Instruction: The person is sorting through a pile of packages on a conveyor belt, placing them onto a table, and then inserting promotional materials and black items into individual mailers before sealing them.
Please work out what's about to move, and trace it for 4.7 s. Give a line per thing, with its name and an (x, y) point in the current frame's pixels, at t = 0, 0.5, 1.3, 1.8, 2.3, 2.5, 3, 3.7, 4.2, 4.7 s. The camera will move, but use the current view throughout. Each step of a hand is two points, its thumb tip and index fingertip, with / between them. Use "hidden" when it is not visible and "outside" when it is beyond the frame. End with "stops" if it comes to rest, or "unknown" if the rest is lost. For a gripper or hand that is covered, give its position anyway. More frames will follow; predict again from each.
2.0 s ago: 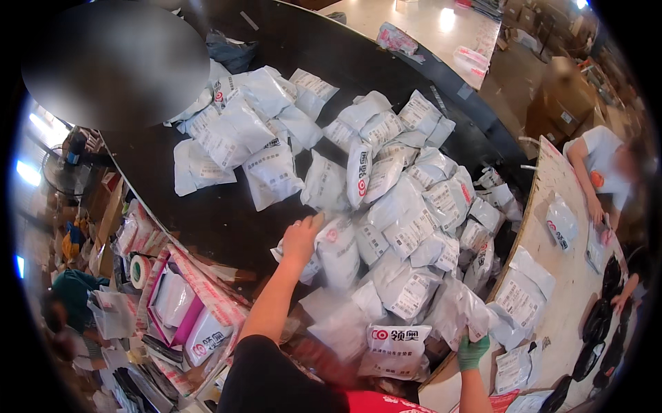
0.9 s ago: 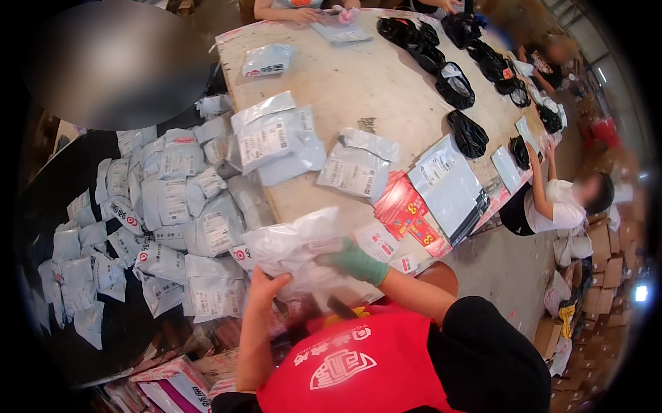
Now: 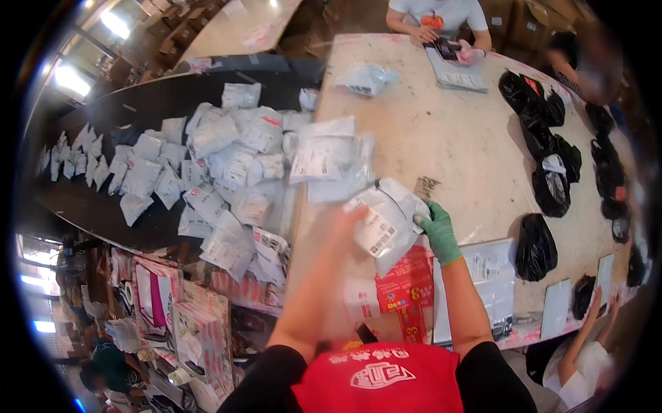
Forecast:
sealed grey package with logo: (387, 222) (359, 229) (263, 212) stops
black elastic cover: (536, 247) (536, 247) (536, 247) (536, 247) (536, 247) (536, 247) (536, 247) (530, 248) (533, 281) (484, 289)
left hand: (362, 208)/(360, 202) (343, 224)/(351, 211) (318, 244)/(302, 228) (321, 278)/(306, 265) (311, 265)/(297, 253) (301, 265)/(286, 254) (378, 280)/(373, 258) (403, 305)/(409, 275) (455, 316)/(455, 284) (410, 334)/(410, 316)
right hand: (412, 217)/(417, 198) (395, 231)/(398, 213) (383, 201)/(381, 177) (496, 267)/(504, 245) (502, 268)/(511, 250) (526, 286)/(537, 272) (528, 300)/(537, 289) (524, 280)/(535, 261) (557, 289)/(556, 274) (505, 308)/(517, 295)

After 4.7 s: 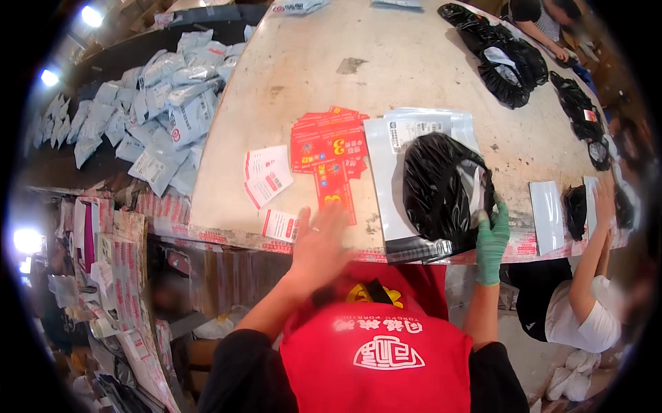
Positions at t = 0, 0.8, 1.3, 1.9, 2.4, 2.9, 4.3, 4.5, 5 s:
black elastic cover: (447, 189) (438, 176) (438, 176) (438, 176) (439, 177) (428, 186) (500, 220) (512, 224) (451, 243)
red promotional card: (334, 194) (333, 246) (369, 230) (425, 277) (492, 252) (413, 199) hidden hidden hidden
small white card: (280, 226) (280, 226) (303, 254) (416, 246) (489, 247) hidden hidden hidden hidden
grey labelled mailer: (403, 181) (403, 181) (403, 181) (403, 181) (403, 181) (403, 181) (403, 181) (438, 173) (437, 168)
left hand: (352, 246)/(347, 212) (349, 262)/(342, 258) (284, 246)/(290, 241) (410, 248)/(420, 224) (427, 237)/(436, 218) (399, 173)/(405, 160) (445, 220)/(453, 191) (429, 228)/(440, 215) (436, 200)/(443, 193)
right hand: (482, 211)/(494, 195) (361, 246)/(360, 224) (389, 233)/(384, 221) (434, 263)/(431, 254) (477, 257)/(475, 246) (417, 213)/(414, 197) (506, 222)/(515, 205) (510, 238)/(529, 211) (448, 242)/(440, 214)

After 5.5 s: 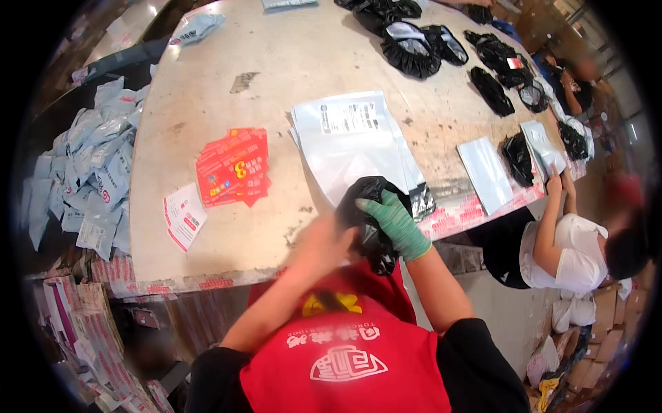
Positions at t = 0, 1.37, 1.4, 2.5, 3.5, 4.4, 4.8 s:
grey labelled mailer: (352, 155) (375, 174) (377, 174) (379, 204) (388, 193) hidden hidden
grey labelled mailer: hidden (299, 134) (299, 134) (299, 134) (299, 134) (333, 155) (346, 161)
left hand: (348, 229)/(335, 223) (323, 234)/(317, 226) (323, 233)/(318, 226) (320, 265)/(322, 270) (313, 200)/(311, 193) (370, 211)/(370, 174) (364, 219)/(372, 185)

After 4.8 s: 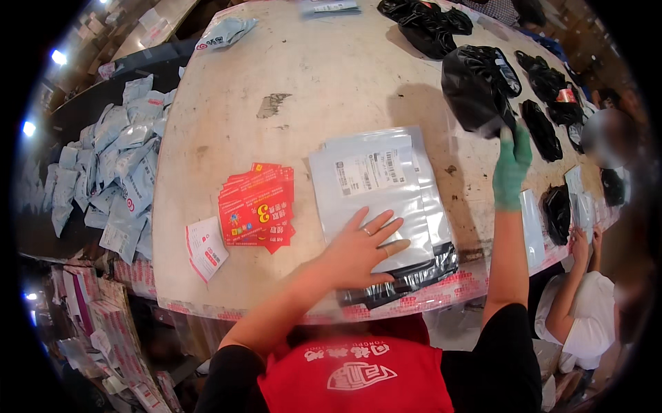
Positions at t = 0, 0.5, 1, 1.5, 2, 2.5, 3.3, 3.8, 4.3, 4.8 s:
black elastic cover: (477, 91) (408, 217) (408, 217) (408, 217) (408, 217) (408, 217) (408, 217) (408, 217) (408, 217) (406, 226)
red promotional card: hidden (259, 202) (272, 261) (292, 307) (317, 277) (312, 266) (314, 287) (347, 303) (384, 297) (460, 262)
small white card: hidden hidden hidden hidden (225, 263) (260, 291) (284, 290) (332, 276) (398, 283) (469, 252)
grey labelled mailer: (381, 212) (361, 218) stops
left hand: (389, 273)/(404, 239) (279, 216)/(275, 198) (296, 304)/(277, 271) (278, 308)/(280, 300) (250, 300)/(233, 278) (244, 307)/(243, 287) (280, 292)/(280, 279) (323, 285)/(318, 264) (373, 328)/(397, 323) (362, 254)/(374, 247)
right hand: (501, 130)/(502, 122) (467, 247)/(471, 232) (401, 295)/(403, 284) (331, 319)/(323, 304) (319, 281)/(320, 274) (317, 277)/(317, 270) (324, 296)/(328, 295) (355, 301)/(348, 288) (388, 312)/(390, 295) (458, 272)/(463, 255)

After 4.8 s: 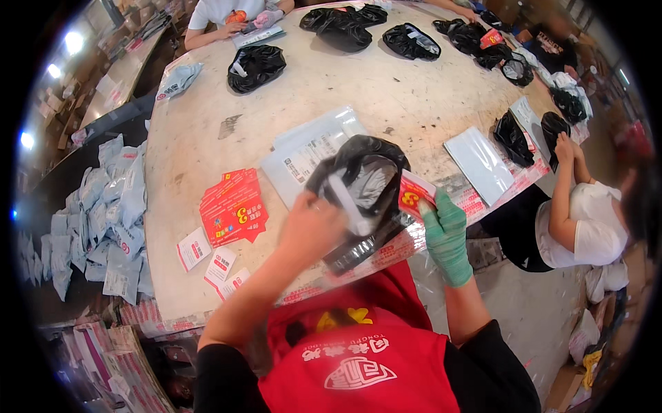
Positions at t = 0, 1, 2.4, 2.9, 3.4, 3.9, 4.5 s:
black elastic cover: (360, 188) (365, 208) (434, 207) (437, 216) (448, 237) (372, 227) hidden
grey labelled mailer: (316, 170) (316, 170) (327, 198) (331, 200) (330, 200) (326, 179) (344, 193)
left hand: (329, 225)/(337, 215) (371, 250)/(361, 229) (348, 247)/(351, 223) (354, 239)/(355, 210) (374, 268)/(375, 252) (348, 200)/(346, 198) (389, 213)/(383, 208)
right hand: (418, 205)/(417, 190) (384, 233)/(384, 222) (438, 205)/(434, 177) (442, 218)/(447, 187) (452, 227)/(448, 205) (382, 236)/(368, 220) (361, 228)/(355, 213)

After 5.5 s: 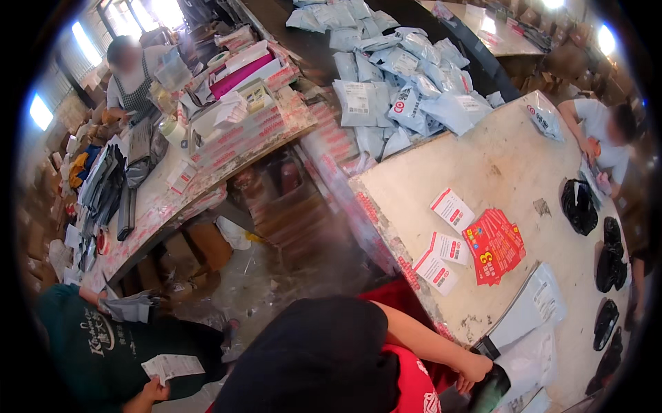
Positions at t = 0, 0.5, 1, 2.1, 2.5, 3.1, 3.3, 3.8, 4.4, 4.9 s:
grey labelled mailer: (522, 367) (533, 361) (526, 357) (522, 352) (519, 351) (519, 348) (515, 357) (512, 354) (518, 349) (512, 353)
left hand: (469, 392)/(473, 397) (479, 378)/(488, 365) (482, 361)/(490, 349) (485, 344)/(483, 340) (478, 340)/(477, 336) (476, 332)/(476, 329) (467, 353)/(465, 351) (453, 351)/(445, 354) (481, 344)/(498, 347) (500, 330)/(506, 312)
right hand: (496, 360)/(510, 352) (496, 358)/(511, 350) (496, 353)/(512, 345) (505, 337)/(523, 332) (509, 335)/(528, 332) (469, 381)/(486, 376) (467, 403)/(479, 401) (474, 390)/(475, 391) (485, 392)/(489, 388) (510, 379)/(507, 368)

